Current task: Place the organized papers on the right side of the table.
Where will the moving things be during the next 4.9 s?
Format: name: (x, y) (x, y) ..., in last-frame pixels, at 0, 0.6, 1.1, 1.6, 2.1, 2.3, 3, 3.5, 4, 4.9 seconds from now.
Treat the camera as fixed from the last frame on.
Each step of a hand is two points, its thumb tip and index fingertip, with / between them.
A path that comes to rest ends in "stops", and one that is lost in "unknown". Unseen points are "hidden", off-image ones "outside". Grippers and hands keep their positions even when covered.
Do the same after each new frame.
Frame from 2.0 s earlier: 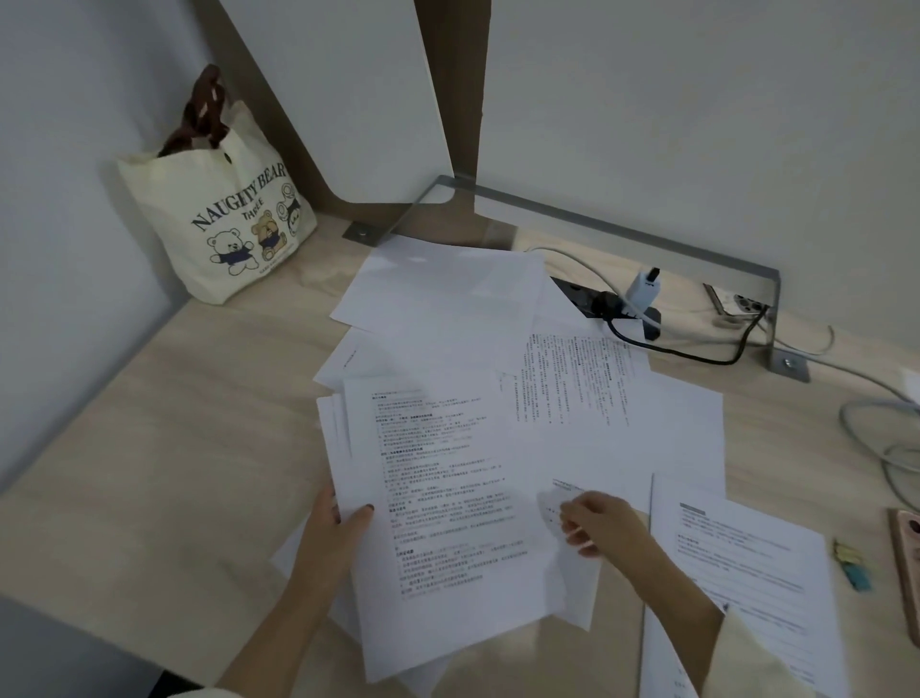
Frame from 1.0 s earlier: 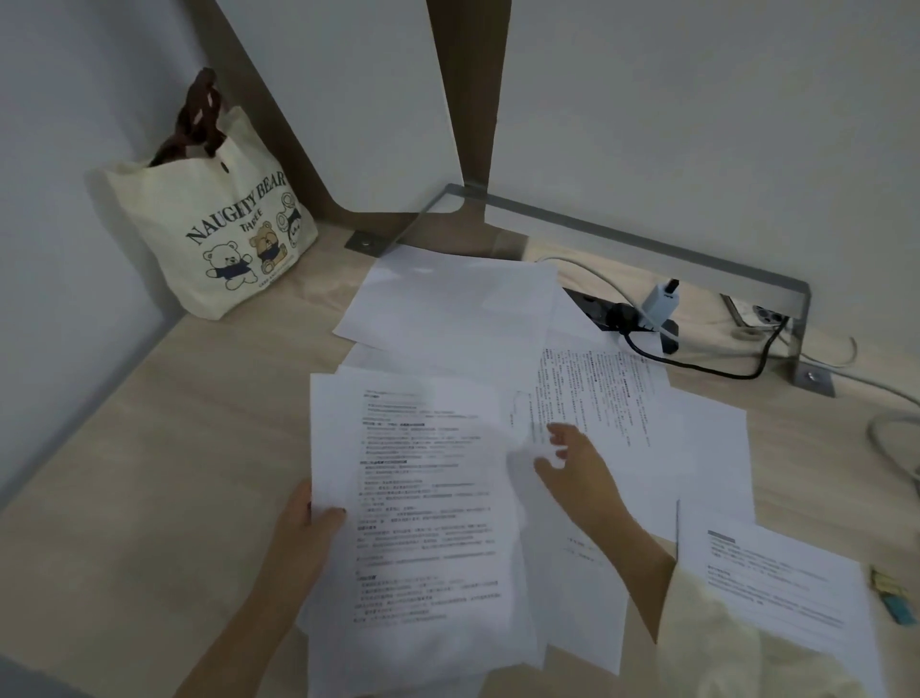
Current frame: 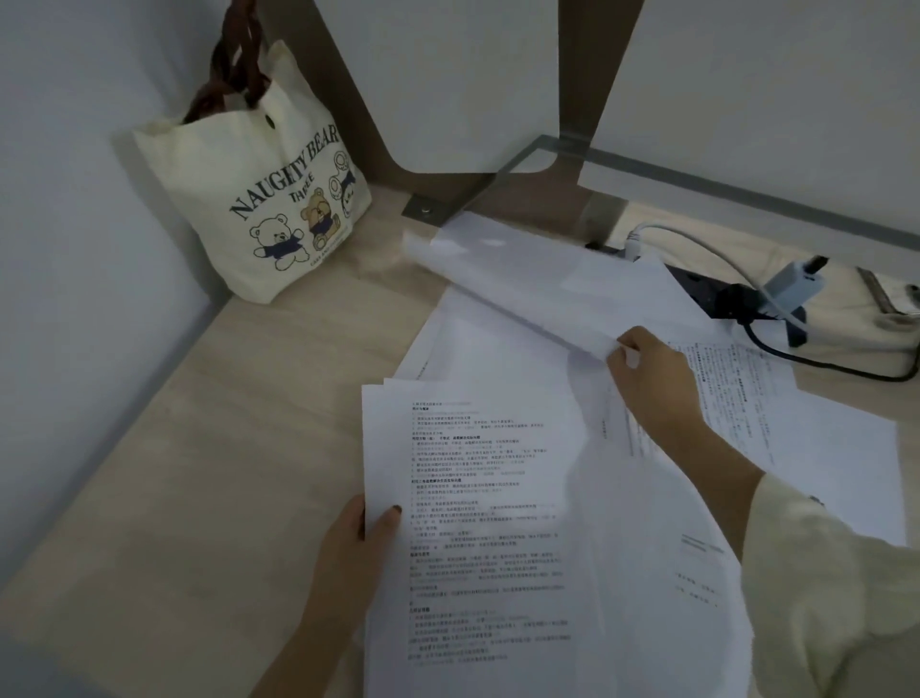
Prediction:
stack of printed papers: (482, 540) (483, 615) (528, 590) (523, 581) (523, 582) (524, 585) (523, 591) (551, 607) (540, 649) (570, 616)
printed paper sheet: (532, 288) (548, 488) (524, 546) (516, 545) (516, 546) (515, 544) (515, 549) (539, 559) (509, 609) hidden
printed paper sheet: hidden (566, 361) (566, 361) (566, 361) (566, 361) (566, 361) (566, 361) (808, 394) (657, 541) (586, 580)
left hand: (394, 507)/(400, 506) (417, 536)/(424, 511) (453, 567)/(446, 516) (439, 570)/(427, 522) (439, 568)/(425, 522) (439, 567)/(425, 521) (442, 575)/(435, 527) (462, 588)/(464, 545) (459, 588)/(470, 567) (468, 602)/(473, 574)
right hand: (620, 347)/(616, 353) (701, 560)/(684, 547) (702, 592)/(682, 577) (678, 523)/(695, 535) (673, 525)/(666, 493) (674, 508)/(690, 478) (648, 505)/(667, 482) outside (719, 624)/(718, 653) (720, 636)/(693, 567)

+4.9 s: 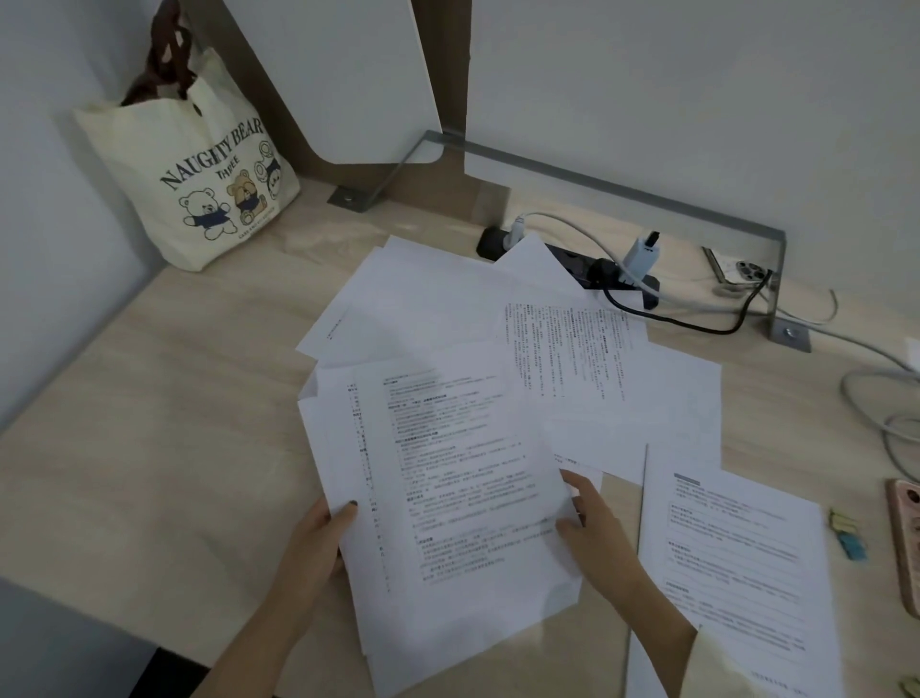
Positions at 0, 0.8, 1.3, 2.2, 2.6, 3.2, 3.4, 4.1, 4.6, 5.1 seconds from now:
stack of printed papers: (446, 511) (381, 475) (377, 474) (438, 480) (421, 510) (440, 493) (462, 448) (523, 383) (613, 430) (754, 627)
printed paper sheet: (460, 482) (378, 472) (378, 467) (440, 469) hidden hidden hidden hidden hidden hidden
printed paper sheet: (417, 302) (417, 302) (417, 302) (498, 278) (452, 436) (441, 480) (467, 443) (519, 384) (608, 430) (754, 627)
left hand: (357, 499)/(367, 483) (299, 457)/(307, 432) (294, 458)/(298, 438) (373, 474)/(391, 459) (368, 469)/(386, 462) (381, 486)/(392, 447) (389, 457)/(399, 418) (441, 409)/(445, 361) (532, 417)/(544, 413) (669, 544)/(669, 574)
right hand: (565, 520)/(550, 472) (522, 371)/(514, 369) (464, 370)/(466, 369) (501, 377)/(505, 375) (424, 494)/(424, 495) (468, 472)/(468, 452) (541, 441)/(568, 402) (587, 415)/(582, 387) (689, 448)/(684, 433) (843, 626)/(825, 623)

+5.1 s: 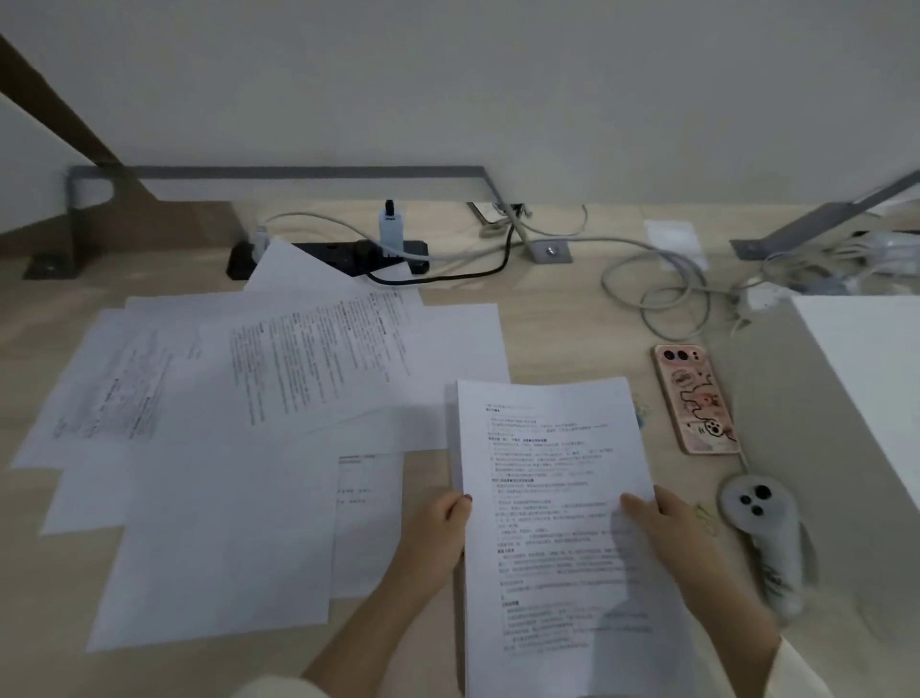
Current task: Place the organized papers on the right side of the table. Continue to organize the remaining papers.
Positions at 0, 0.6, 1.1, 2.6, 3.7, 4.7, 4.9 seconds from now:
stack of printed papers: (561, 533) (550, 537) (516, 445) stops
printed paper sheet: (561, 533) (550, 537) (516, 445) stops
paper sheet with boxed text: (230, 518) (230, 518) (230, 518) (210, 512) outside hidden hidden
densely printed paper sheet: (313, 360) (313, 360) (313, 360) (289, 351) outside outside outside
left hand: (468, 495)/(472, 525) (457, 498)/(459, 517) (430, 492)/(431, 488) (90, 586)/(123, 543) outside outside outside
right hand: (624, 496)/(615, 499) (608, 500)/(616, 508) (579, 467)/(596, 443) (395, 364)/(416, 361) (128, 195)/(65, 210) (117, 291)/(219, 247) (115, 423)/(132, 405)

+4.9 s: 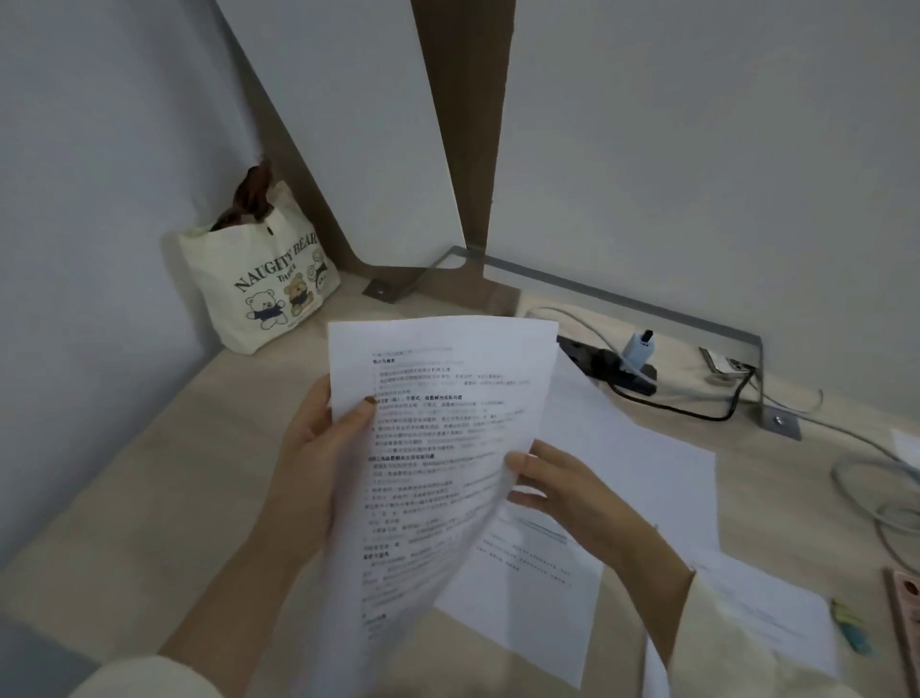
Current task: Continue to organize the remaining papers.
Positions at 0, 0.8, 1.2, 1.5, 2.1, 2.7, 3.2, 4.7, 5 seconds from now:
densely printed paper sheet: (431, 482) (338, 504) (302, 516) (314, 522) (303, 533) (309, 612) hidden hidden hidden
densely printed paper sheet: (394, 392) (394, 392) (444, 409) (436, 404) (433, 409) (315, 480) (346, 501) (314, 441) (372, 506)
paper sheet with boxed text: (647, 482) (647, 482) (647, 482) (647, 482) (647, 482) (647, 482) (647, 482) (436, 511) (458, 423)
left hand: (373, 402)/(380, 366) (288, 494)/(286, 484) (251, 519)/(246, 513) (257, 515)/(257, 507) (243, 539)/(232, 531) (266, 520)/(277, 512) (291, 527)/(279, 494) (301, 519)/(335, 525) (320, 507)/(355, 521)
right hand: (504, 453)/(490, 437) (465, 483)/(478, 437) (474, 506)/(470, 464) (491, 437)/(484, 438) (470, 479)/(467, 463) (329, 561)/(329, 565) (523, 524)/(524, 471) (515, 414)/(506, 412) (510, 456)/(498, 449)

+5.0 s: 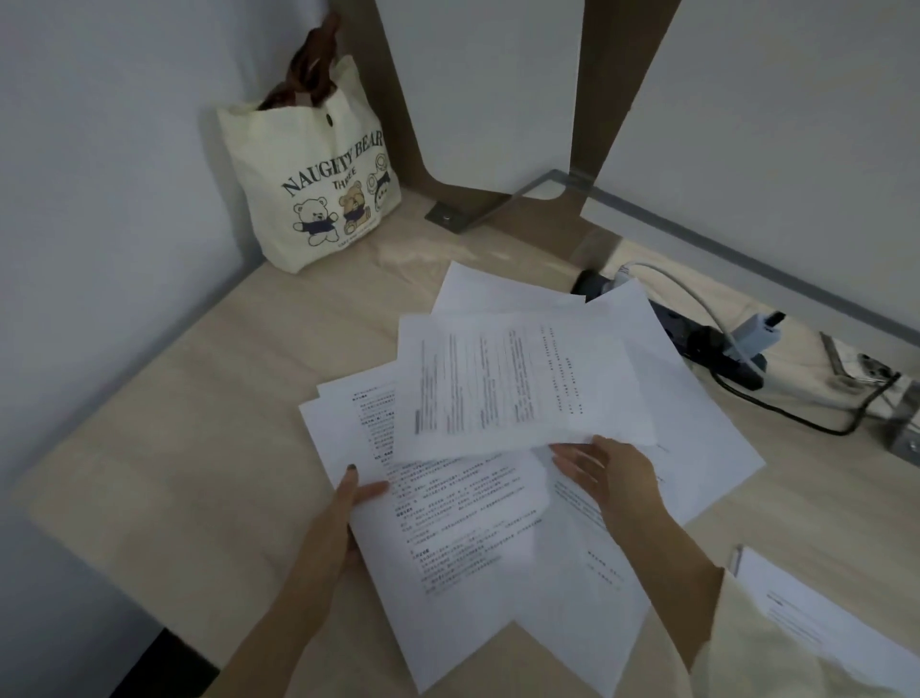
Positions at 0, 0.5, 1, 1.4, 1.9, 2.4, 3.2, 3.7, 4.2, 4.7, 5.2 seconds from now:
paper sheet with boxed text: (517, 386) (474, 443) (449, 459) (412, 513) (509, 496) (595, 478) outside outside outside stops
printed paper sheet: (496, 292) (496, 292) (496, 292) (496, 292) (496, 292) (496, 292) (496, 292) (496, 292) (496, 292) (577, 417) (644, 484)
paper sheet with boxed text: (582, 568) (582, 568) (582, 568) (582, 568) (582, 568) (582, 568) (582, 568) (582, 568) (582, 568) (647, 534) (665, 550)
left hand: (360, 466)/(397, 486) (389, 503)/(398, 489) (369, 520)/(375, 490) (365, 517)/(324, 474) (428, 513)/(431, 457) (498, 492)/(497, 448) (739, 658)/(759, 691) (726, 692)/(747, 655) (543, 511)/(508, 440) (444, 530)/(495, 458) (511, 425)/(537, 414)
right hand: (587, 443)/(573, 432) (505, 564)/(491, 559) (575, 499)/(566, 501) (482, 625)/(480, 651) (544, 512)/(542, 461) (643, 543)/(637, 503) outside outside (719, 603)/(719, 572) (634, 566)/(617, 555) (681, 574)/(668, 545)

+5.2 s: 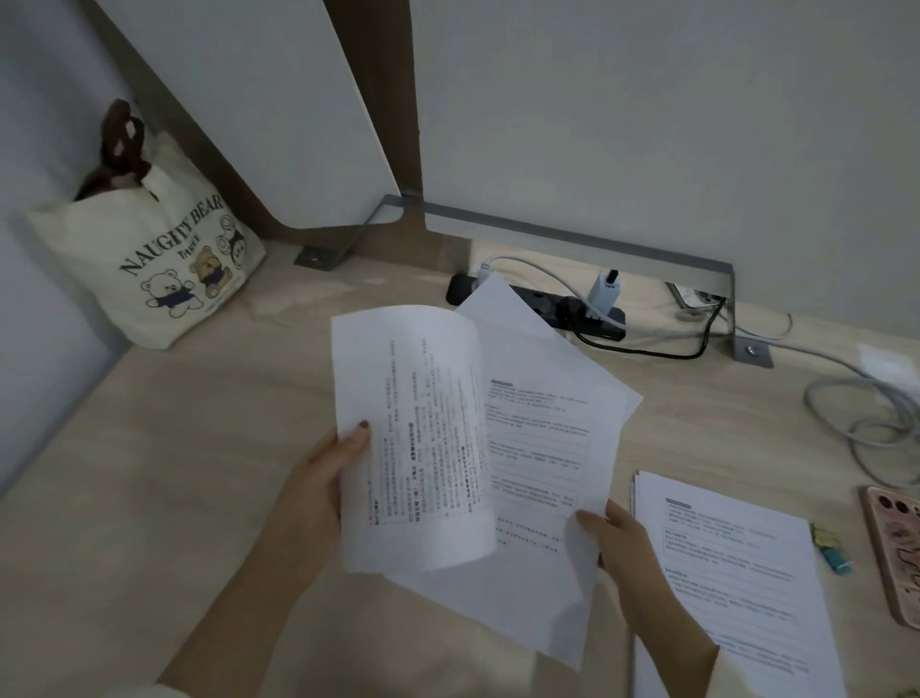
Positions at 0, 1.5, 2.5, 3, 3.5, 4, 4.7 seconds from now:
paper sheet with boxed text: (532, 496) (396, 554) (365, 523) (365, 523) hidden hidden hidden
paper sheet with boxed text: (546, 353) (546, 353) (482, 362) (443, 515) (396, 536) (409, 529) (501, 419)
left hand: (374, 430)/(399, 413) (303, 514)/(310, 498) (384, 551)/(361, 499) (346, 541)/(321, 486) (320, 538)/(279, 512) (333, 524)/(315, 508) (431, 474)/(423, 433)
right hand: (580, 516)/(568, 495) (439, 468)/(436, 470) (512, 380)/(487, 375) (517, 477)/(508, 482) (465, 480)/(482, 456) (478, 494)/(456, 482) (569, 469)/(557, 445)

